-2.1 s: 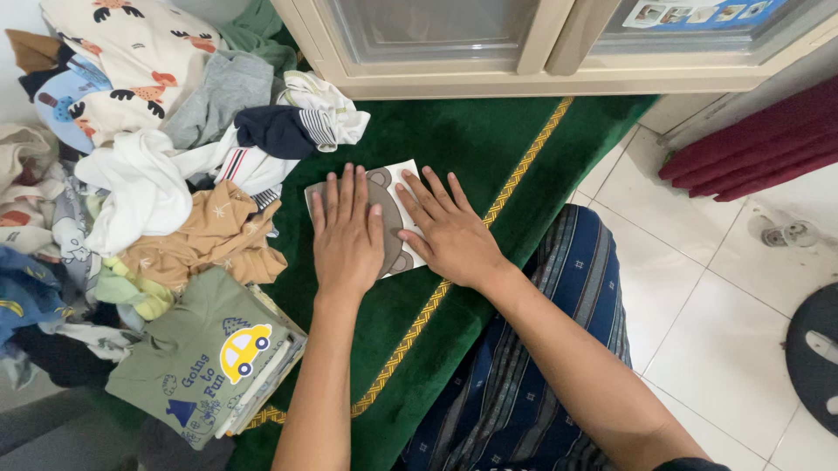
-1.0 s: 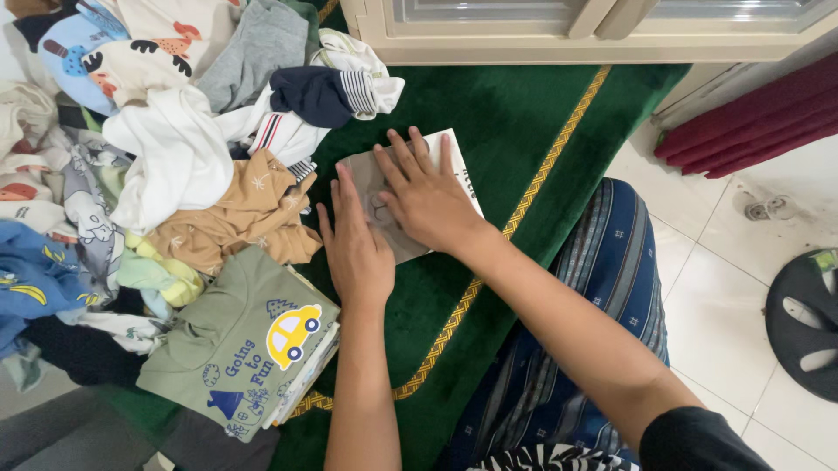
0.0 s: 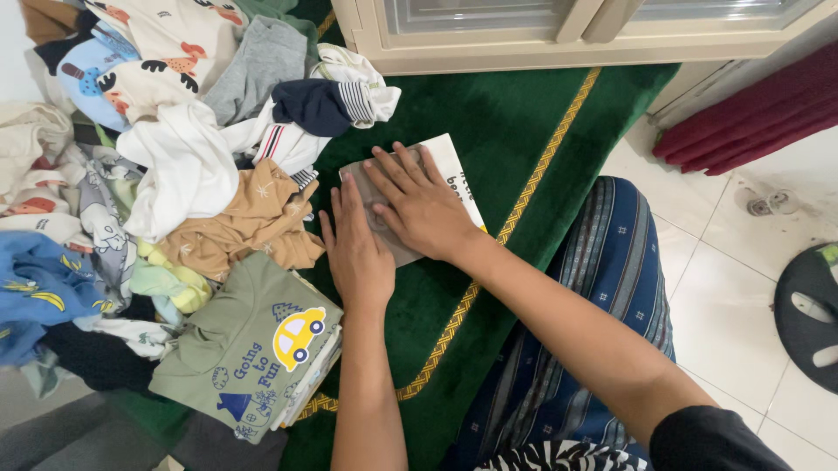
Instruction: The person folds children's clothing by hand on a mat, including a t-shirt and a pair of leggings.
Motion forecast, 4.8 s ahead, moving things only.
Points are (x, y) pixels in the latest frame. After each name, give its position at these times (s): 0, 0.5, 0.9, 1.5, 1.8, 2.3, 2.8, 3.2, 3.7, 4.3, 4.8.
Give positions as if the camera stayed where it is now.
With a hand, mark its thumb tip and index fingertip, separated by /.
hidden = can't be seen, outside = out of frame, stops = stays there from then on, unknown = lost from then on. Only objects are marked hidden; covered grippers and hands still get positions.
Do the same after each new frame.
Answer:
left hand: (369, 224)/(349, 175) (369, 230)/(348, 174) (369, 230)/(350, 175) (367, 229)/(354, 175) (373, 221)/(354, 176) (367, 228)/(357, 176) (457, 205)/(437, 165) (484, 170)/(462, 130) (399, 194)/(374, 154) (483, 164)/(457, 128) (414, 216)/(389, 176)
right hand: (376, 209)/(368, 161) (418, 229)/(416, 179) (380, 200)/(378, 150) (432, 215)/(435, 162) (381, 217)/(370, 174) (443, 210)/(438, 157) (459, 213)/(451, 162) (469, 214)/(457, 164) (456, 211)/(451, 162) (483, 188)/(475, 146) (476, 193)/(470, 150)

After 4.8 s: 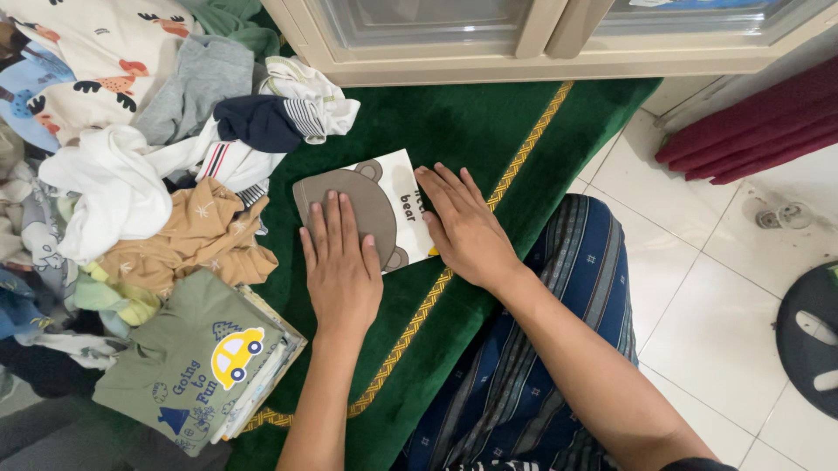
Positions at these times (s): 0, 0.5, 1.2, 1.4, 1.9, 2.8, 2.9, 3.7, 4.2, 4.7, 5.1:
white and brown bear-print t-shirt: (367, 216) (367, 216) (367, 216) (367, 216) (367, 216) (370, 219) (368, 221) (374, 238) (436, 224) (422, 152) (417, 243)
left hand: (366, 238)/(341, 197) (415, 182)/(388, 141) (351, 233)/(329, 191) (347, 236)/(324, 195) (349, 237)/(326, 196) (344, 237)/(333, 202) (337, 236)/(329, 203) (367, 199)/(373, 194) (365, 202)/(364, 199) (353, 191)/(351, 175) (375, 317)/(379, 302)
right hand: (427, 217)/(420, 173) (442, 217)/(421, 168) (439, 218)/(417, 176) (434, 218)/(416, 178) (419, 197)/(418, 171) (388, 164)/(399, 155) (385, 175)/(394, 167) (400, 248)/(409, 227) (485, 181)/(487, 174) (493, 162)/(486, 145) (488, 287)/(474, 277)

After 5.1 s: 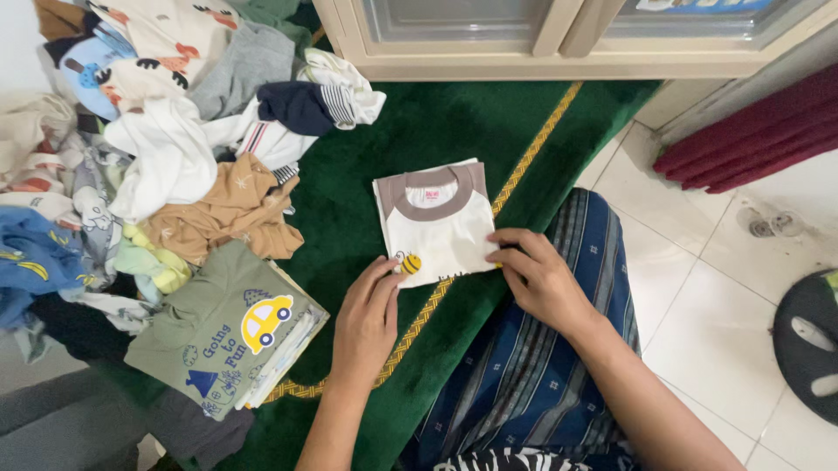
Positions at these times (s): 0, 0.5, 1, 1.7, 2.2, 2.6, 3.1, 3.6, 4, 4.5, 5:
left hand: (395, 291)/(401, 275) (407, 292)/(409, 278) (446, 260)/(435, 217) (412, 260)/(396, 217) (412, 260)/(398, 217) (414, 254)/(403, 214) (471, 221)/(461, 177) (462, 219)/(449, 177) (377, 195)/(379, 174) (388, 196)/(383, 176) (392, 195)/(387, 185)
right hand: (504, 267)/(491, 256) (512, 265)/(499, 258) (449, 259)/(447, 211) (440, 267)/(435, 221) (459, 251)/(461, 201) (469, 246)/(464, 207) (483, 238)/(481, 198) (492, 220)/(492, 188) (475, 173)/(476, 153) (478, 175)/(479, 158) (472, 175)/(472, 166)

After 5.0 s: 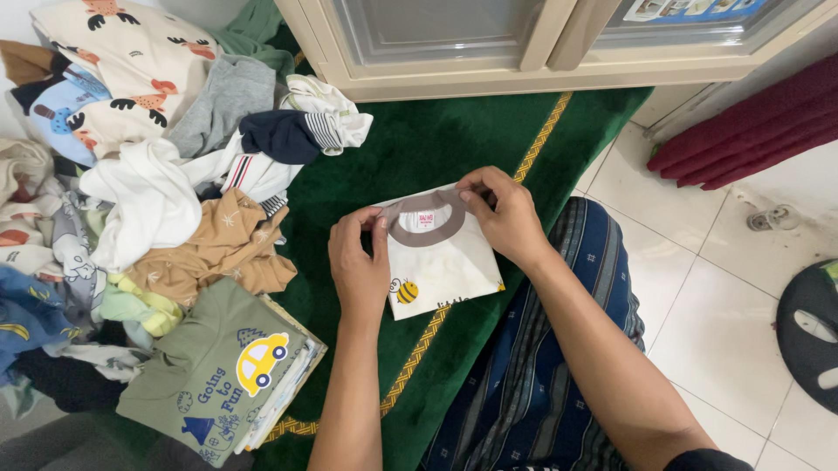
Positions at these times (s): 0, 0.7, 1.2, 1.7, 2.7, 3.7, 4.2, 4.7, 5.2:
left hand: (383, 222)/(377, 212) (379, 222)/(366, 203) (376, 226)/(370, 205) (373, 219)/(371, 203) (368, 212)/(364, 213) (365, 212)/(365, 208) (368, 214)/(365, 204) (369, 214)/(366, 210) (370, 215)/(360, 210)

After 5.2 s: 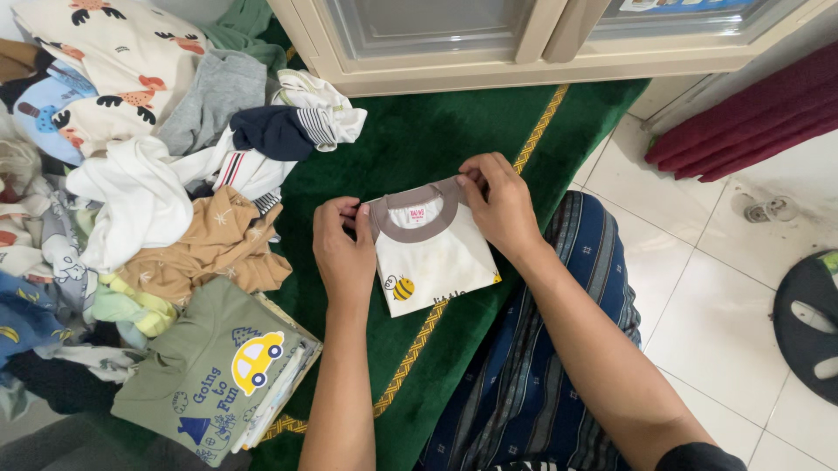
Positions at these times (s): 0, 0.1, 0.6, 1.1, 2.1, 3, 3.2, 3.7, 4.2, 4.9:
left hand: (365, 209)/(355, 205) (366, 207)/(357, 209) (366, 205)/(358, 206) (361, 208)/(357, 204) (373, 214)/(352, 180) (490, 229)/(463, 186) (486, 218)/(459, 178) (506, 246)/(472, 203) (509, 287)/(492, 238) (501, 222)/(479, 178)
right hand: (460, 180)/(464, 169) (458, 183)/(462, 169) (459, 182)/(462, 172) (462, 181)/(461, 171) (466, 191)/(462, 159) (486, 171)/(477, 157) stops

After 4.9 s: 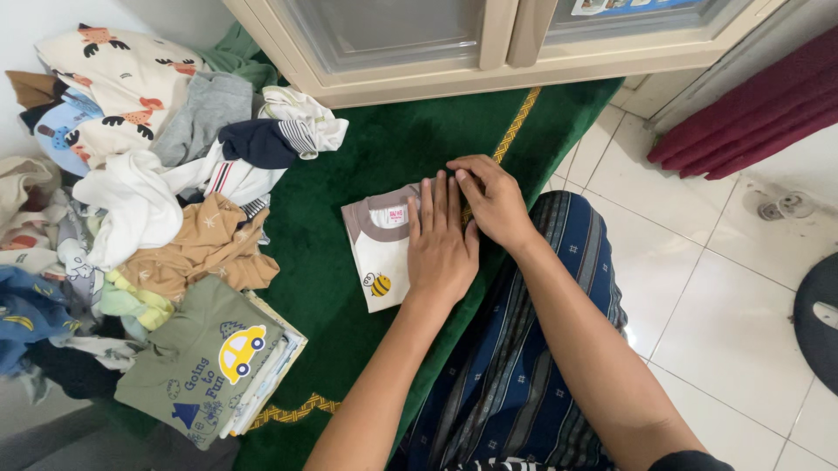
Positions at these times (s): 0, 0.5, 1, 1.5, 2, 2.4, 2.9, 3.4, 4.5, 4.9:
left hand: (473, 221)/(451, 180) (472, 192)/(446, 153) (475, 241)/(456, 197) (465, 287)/(472, 254) (382, 255)/(360, 220) (373, 237)/(347, 200) (365, 235)/(350, 201) (361, 234)/(347, 203) (349, 208)/(346, 208) (333, 215)/(333, 197)
right hand: (460, 172)/(451, 164) (469, 167)/(462, 158) (462, 181)/(454, 169) (451, 197)/(447, 177) (429, 216)/(438, 165) (419, 229)/(426, 180) (407, 235)/(416, 182) (417, 224)/(427, 174) (422, 222)/(429, 177) (434, 209)/(436, 168)

